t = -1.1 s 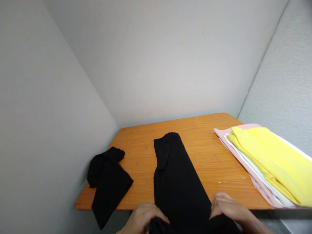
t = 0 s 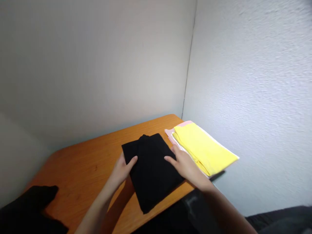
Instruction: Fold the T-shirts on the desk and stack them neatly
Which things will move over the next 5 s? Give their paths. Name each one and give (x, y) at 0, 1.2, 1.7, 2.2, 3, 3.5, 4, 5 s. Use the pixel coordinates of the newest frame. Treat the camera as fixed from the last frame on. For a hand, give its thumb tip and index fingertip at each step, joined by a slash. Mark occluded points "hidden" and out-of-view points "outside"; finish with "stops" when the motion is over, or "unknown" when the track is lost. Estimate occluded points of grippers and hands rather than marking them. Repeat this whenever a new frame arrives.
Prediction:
plain black T-shirt: (151, 170) hidden hidden (179, 150) stops
black WE11DONE T-shirt: (29, 211) (29, 211) outside (96, 217) outside hidden hidden (119, 176)
left hand: (139, 152)/(137, 147) (137, 171)/(135, 165) outside outside/(86, 232) outside/(86, 225) unknown

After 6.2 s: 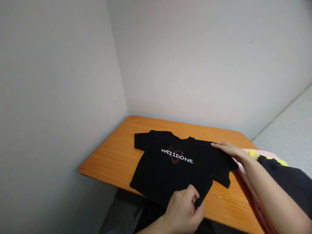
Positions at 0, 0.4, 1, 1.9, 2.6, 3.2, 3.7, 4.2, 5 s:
black WE11DONE T-shirt: (175, 169) (157, 163) (158, 163) (157, 164) (159, 168) (161, 163) (159, 164) (160, 162) (160, 170)
left hand: (202, 208)/(198, 204) (141, 179)/(140, 185) (139, 180)/(138, 186) (138, 140)/(133, 139) (138, 140)/(136, 138) (136, 134)/(136, 136) (132, 133)/(132, 131) (152, 146)/(149, 135) (150, 147)/(149, 137)
right hand: (212, 143)/(213, 150) (158, 126)/(161, 128) (156, 131)/(159, 133) (146, 158)/(154, 146) (160, 132)/(158, 126) (160, 129)/(159, 127) (155, 128)/(155, 123) (155, 143)/(162, 133) (147, 154)/(154, 141)

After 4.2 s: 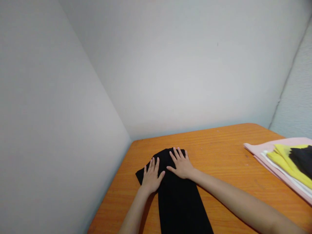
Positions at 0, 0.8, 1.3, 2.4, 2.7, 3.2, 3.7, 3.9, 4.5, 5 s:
black WE11DONE T-shirt: (179, 190) (182, 203) (181, 197) (182, 201) (182, 201) (182, 201) (190, 214) (195, 214) (193, 206) (269, 196)
left hand: (164, 172)/(158, 159) (162, 174)/(158, 162) (147, 167)/(143, 168) (174, 172)/(175, 166) (174, 171)/(176, 164) (162, 199)/(167, 181) outside/(185, 226) outside (173, 195)/(168, 200) (252, 184)/(236, 176)
right hand: (167, 167)/(170, 152) (162, 185)/(164, 164) (155, 183)/(160, 163) outside/(159, 231) outside outside/(199, 225) outside outside (205, 192)/(216, 195) (307, 186)/(301, 183)

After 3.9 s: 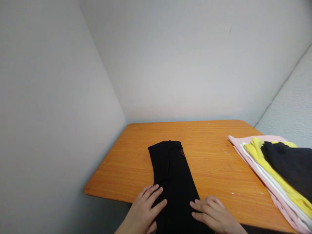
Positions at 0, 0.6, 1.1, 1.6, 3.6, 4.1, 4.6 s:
plain black T-shirt: (290, 166) (290, 166) (290, 166) hidden hidden (126, 175) (124, 174)
black WE11DONE T-shirt: (175, 183) (174, 177) (232, 172) outside (147, 158) (101, 132) (122, 132)
yellow T-shirt: (258, 158) (258, 158) (258, 158) (258, 158) hidden (96, 196) (94, 196)
white T-shirt: (266, 179) (266, 179) (266, 179) (266, 179) hidden (129, 212) (129, 211)
left hand: (153, 219)/(167, 204) (159, 168)/(154, 172) (224, 162)/(213, 157) outside/(286, 163) unknown
right hand: (203, 217)/(190, 215) (186, 169)/(195, 171) (263, 167)/(260, 165) outside (162, 141)/(163, 131) (121, 101)/(121, 103) (126, 145)/(127, 142)

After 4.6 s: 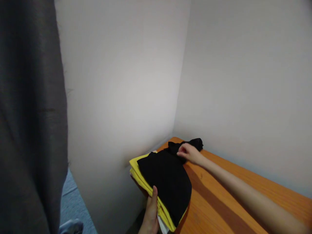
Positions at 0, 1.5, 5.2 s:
plain black T-shirt: (168, 182) (175, 158) (175, 158)
yellow T-shirt: (144, 182) (159, 146) (159, 146)
white T-shirt: (162, 225) (161, 185) (185, 163)
pink T-shirt: hidden (140, 162) outside
left hand: (155, 185)/(158, 182) (155, 186)/(159, 183) outside
right hand: (179, 156)/(181, 154) (170, 188)/(173, 183) unknown

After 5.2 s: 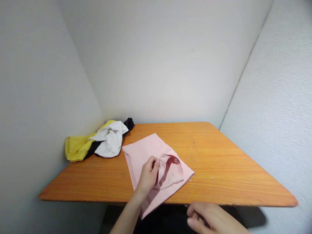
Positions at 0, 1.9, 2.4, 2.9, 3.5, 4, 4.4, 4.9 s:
pink T-shirt: (157, 170) hidden hidden (176, 173) (176, 157) stops
left hand: (159, 160)/(159, 167) (19, 97)/(32, 93) unknown
right hand: (188, 219)/(189, 224) outside/(285, 108) unknown

